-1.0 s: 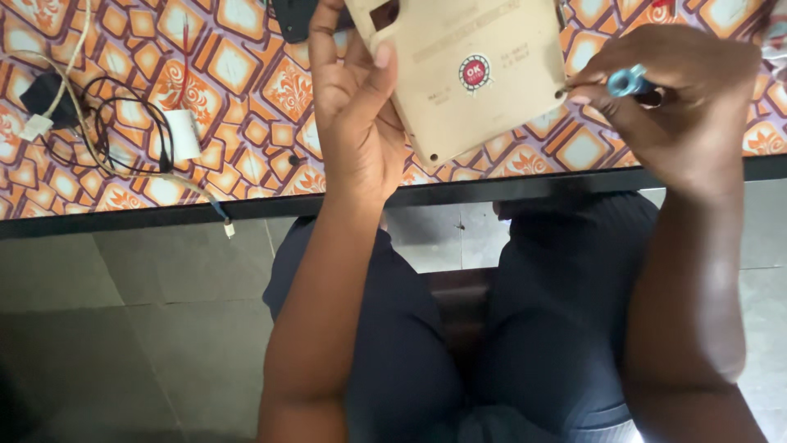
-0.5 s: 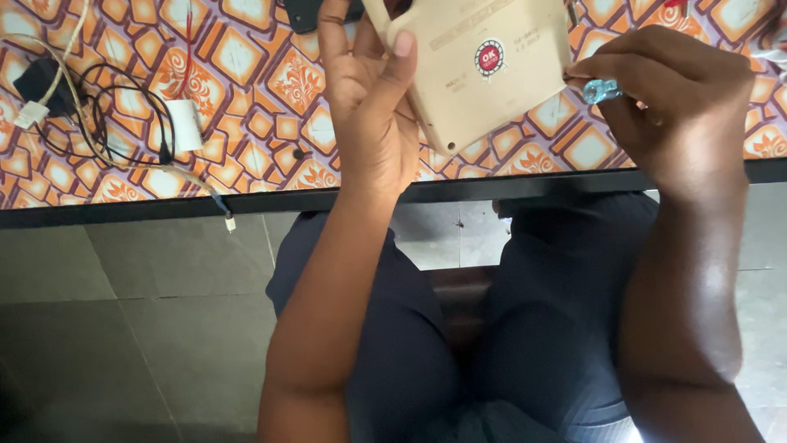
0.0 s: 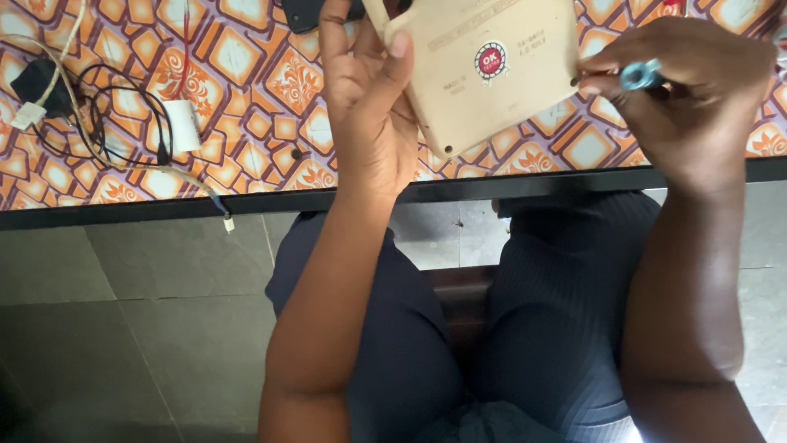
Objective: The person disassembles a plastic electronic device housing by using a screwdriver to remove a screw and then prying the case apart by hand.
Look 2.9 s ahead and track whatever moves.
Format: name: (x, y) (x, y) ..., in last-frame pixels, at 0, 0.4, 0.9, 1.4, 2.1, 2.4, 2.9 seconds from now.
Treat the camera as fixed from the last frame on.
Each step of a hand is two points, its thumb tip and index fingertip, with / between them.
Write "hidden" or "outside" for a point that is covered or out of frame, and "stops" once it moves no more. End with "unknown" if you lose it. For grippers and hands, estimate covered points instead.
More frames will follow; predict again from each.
beige plastic device housing: (477, 43) (483, 29) (488, 29) (435, 40) (431, 33) (485, 28) (462, 76)
screwdriver with translucent blue handle: (642, 78) (682, 39) (711, 56) (679, 35) (561, 65) (566, 57) outside
left hand: (403, 42)/outside (403, 45)/outside (397, 54)/outside (365, 36)/outside (448, 18)/outside (445, 16)/outside (415, 47)/outside
right hand: (596, 74)/(603, 49) (623, 45)/(625, 35) (634, 70)/(635, 56) (664, 32)/(603, 44) (556, 42)/(516, 63) (556, 33)/(518, 46) outside/(555, 8)

